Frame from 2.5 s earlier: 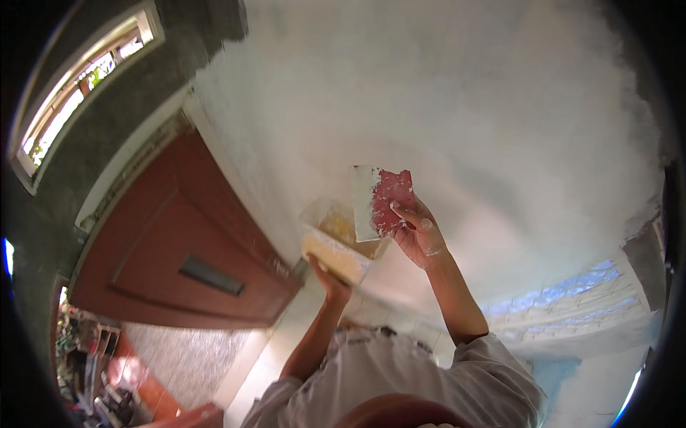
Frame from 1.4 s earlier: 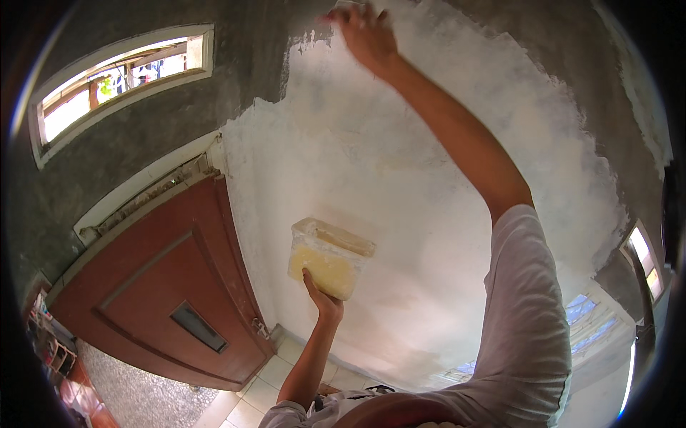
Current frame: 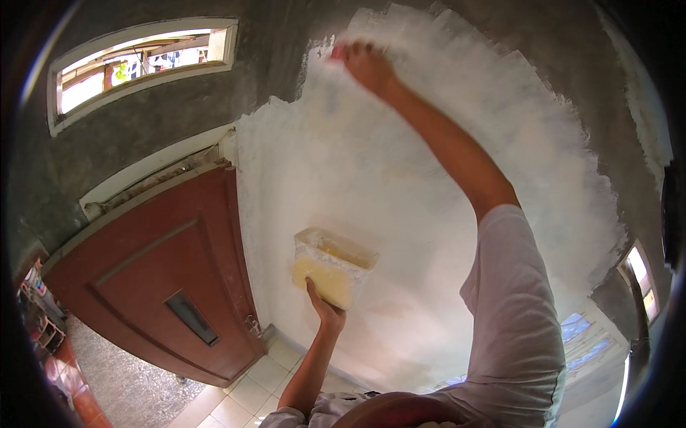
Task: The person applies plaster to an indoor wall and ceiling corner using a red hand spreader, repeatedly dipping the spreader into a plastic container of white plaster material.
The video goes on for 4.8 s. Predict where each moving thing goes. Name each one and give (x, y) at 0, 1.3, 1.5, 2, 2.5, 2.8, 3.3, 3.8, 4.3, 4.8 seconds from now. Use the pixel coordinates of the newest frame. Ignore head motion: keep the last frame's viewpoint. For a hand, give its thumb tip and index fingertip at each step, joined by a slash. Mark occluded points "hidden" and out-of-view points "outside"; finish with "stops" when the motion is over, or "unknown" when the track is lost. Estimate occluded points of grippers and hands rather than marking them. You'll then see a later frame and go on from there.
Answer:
red hand spreader: (354, 51) (339, 59) (331, 154) (367, 125) (423, 30) (359, 180) (381, 97) (364, 264) (338, 323) (347, 329)
plastic plaster container: (333, 267) (312, 273) (324, 275) (349, 275) (348, 285) (349, 283) (337, 284) (321, 304) (313, 334) (338, 341)
left hand: (307, 280)/(322, 267) (286, 286)/(300, 270) (294, 285)/(309, 273) (319, 281)/(340, 271) (317, 291)/(335, 280) (316, 291)/(334, 280) (307, 292)/(323, 281) (283, 308)/(301, 293) (289, 332)/(305, 319) (300, 333)/(323, 321)
right hand: (348, 59)/(351, 49) (340, 69)/(338, 54) (329, 161)/(328, 145) (373, 133)/(365, 118) (410, 36)/(400, 19) (369, 186)/(354, 175) (387, 110)/(374, 93) (378, 256)/(374, 251) (347, 334)/(344, 320) (355, 336)/(350, 327)

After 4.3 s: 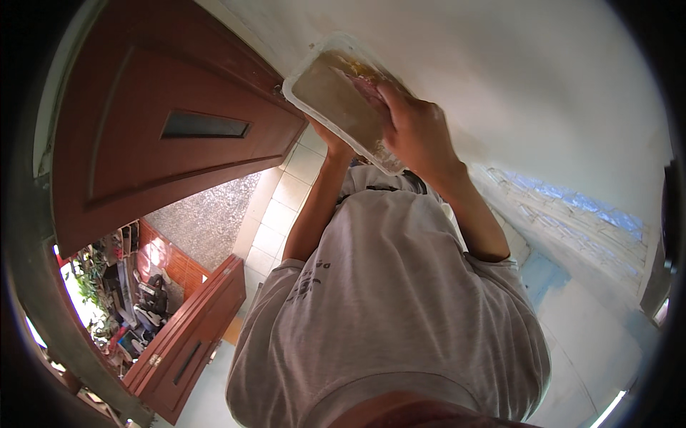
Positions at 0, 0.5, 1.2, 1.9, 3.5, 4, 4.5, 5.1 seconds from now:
red hand spreader: (367, 91) (384, 99) (438, 91) hidden hidden outside hidden hidden
plastic plaster container: (343, 102) (377, 110) (381, 106) (372, 34) outside (403, 5) (407, 11) (368, 25)
left hand: (308, 105)/(330, 83) (322, 105)/(355, 83) (334, 97)/(362, 81) (322, 49)/(347, 25) (326, 13)/outside (352, 13)/outside (356, 21)/(387, 8) (318, 46)/(346, 26)
right hand: (383, 109)/(377, 86) (396, 111)/(388, 96) (460, 89)/(456, 88) unknown

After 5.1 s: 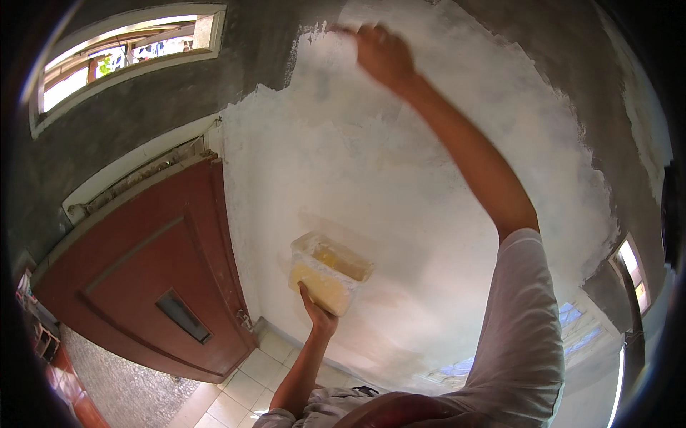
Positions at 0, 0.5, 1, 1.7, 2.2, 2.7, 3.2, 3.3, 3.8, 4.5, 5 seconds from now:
red hand spreader: (352, 30) (335, 180) (430, 36) (308, 7) (276, 102) (294, 161) (339, 282) (343, 304) (355, 320) (403, 320) (410, 308)
plastic plaster container: (330, 273) hidden hidden (314, 278) (307, 286) (300, 290) (296, 317) (303, 324) (331, 334) (348, 340) (345, 348)
right hand: (356, 55)/(335, 39) (346, 180)/(336, 167) (428, 50)/(421, 31) (309, 26)/(306, 12) (285, 111)/(264, 100) (293, 167)/(291, 156) (353, 275)/(354, 273) (356, 306)/(365, 305) (364, 326)/(374, 323) (406, 322)/(405, 310) (428, 308)/(422, 301)

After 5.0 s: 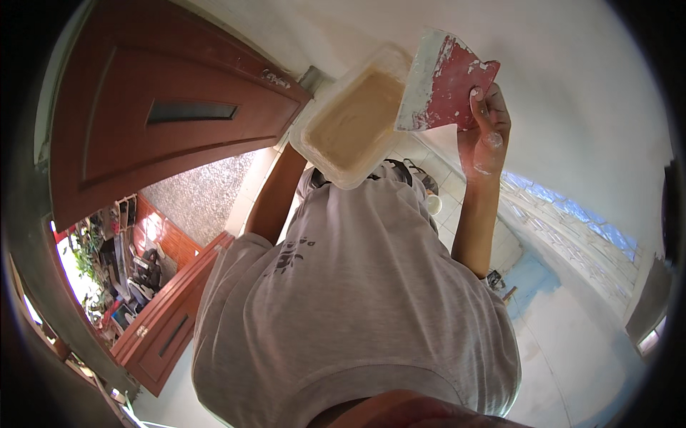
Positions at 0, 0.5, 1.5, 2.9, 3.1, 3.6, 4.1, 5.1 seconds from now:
red hand spreader: (446, 83) (446, 86) (416, 109) (428, 70) (424, 47) (431, 52) (394, 78) (437, 85)
plastic plaster container: (355, 119) (381, 127) (360, 132) (369, 152) (366, 148) (346, 112) (344, 101) (350, 111)
left hand: (316, 93)/(353, 93) (331, 90)/(373, 103) (314, 105)/(351, 91) (327, 118)/(357, 106) (323, 113)/(356, 102) (303, 100)/(340, 87) (303, 92)/(337, 81) (305, 94)/(339, 87)
right hand: (476, 96)/(470, 79) (469, 84)/(470, 64) (445, 81)/(439, 75) (457, 54)/(454, 57) (451, 33)/(453, 37) (448, 74)/(454, 57) (423, 111)/(421, 78) (474, 90)/(462, 87)

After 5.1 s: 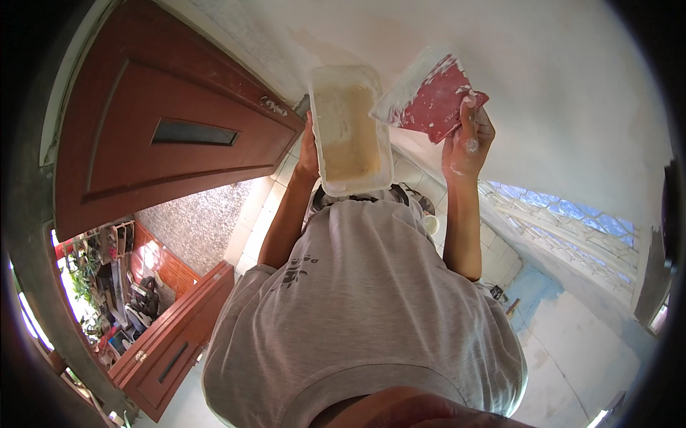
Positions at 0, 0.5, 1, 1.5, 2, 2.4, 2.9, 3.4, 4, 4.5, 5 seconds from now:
red hand spreader: (431, 98) (425, 103) (407, 108) (399, 105) (396, 102) (392, 101) (398, 86) (436, 50) (396, 123) (423, 101) (408, 105)
plastic plaster container: (350, 131) (349, 148) (355, 160) (358, 155) (361, 158) (363, 161) (365, 164) (358, 157) (358, 127) (358, 138) (363, 147)
left hand: (308, 114)/(339, 107) (318, 116)/(346, 116) (326, 121)/(354, 121) (323, 120)/(347, 117) unknown
right hand: (464, 100)/(452, 99) (423, 69)/(423, 78) (396, 78)/(413, 82) (397, 74)/(417, 83) (399, 69)/(413, 82) (404, 68)/(416, 83) (413, 54)/(423, 75) (460, 48)/(457, 52) (434, 133)/(425, 119) (452, 104)/(455, 75) (417, 79)/(419, 61)

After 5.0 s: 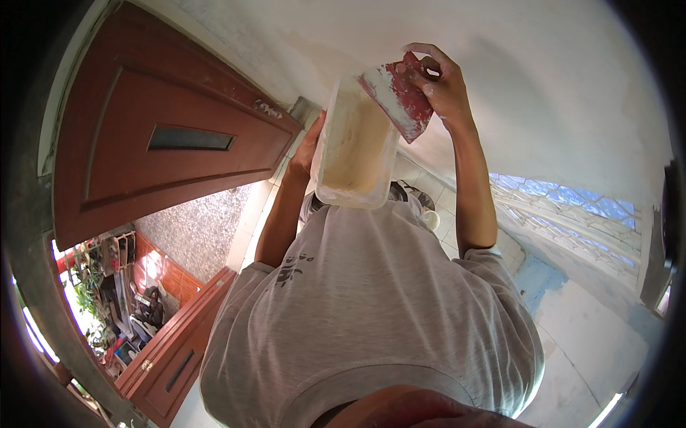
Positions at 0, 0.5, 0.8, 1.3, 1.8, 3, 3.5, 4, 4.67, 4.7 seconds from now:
red hand spreader: (398, 96) (388, 76) (389, 47) (394, 71) (389, 77) (371, 81) (383, 53) hidden hidden hidden
plastic plaster container: (356, 142) (357, 146) (358, 146) (342, 129) (350, 124) (354, 129) (333, 119) (281, 24) (282, 70) (283, 70)
left hand: (322, 113)/(348, 110) (318, 114)/(342, 112) (319, 118)/(343, 115) (300, 117)/(330, 108) (303, 107)/(333, 98) (312, 113)/(335, 104) (287, 120)/(309, 107) (240, 49)/(271, 24) (245, 89)/(270, 65) (246, 88)/(272, 65)
right hand: (405, 70)/(406, 53) (405, 56)/(413, 41) (407, 36)/(422, 26) (414, 57)/(412, 53) (405, 76)/(410, 70) (390, 85)/(394, 81) (402, 65)/(405, 53) unknown

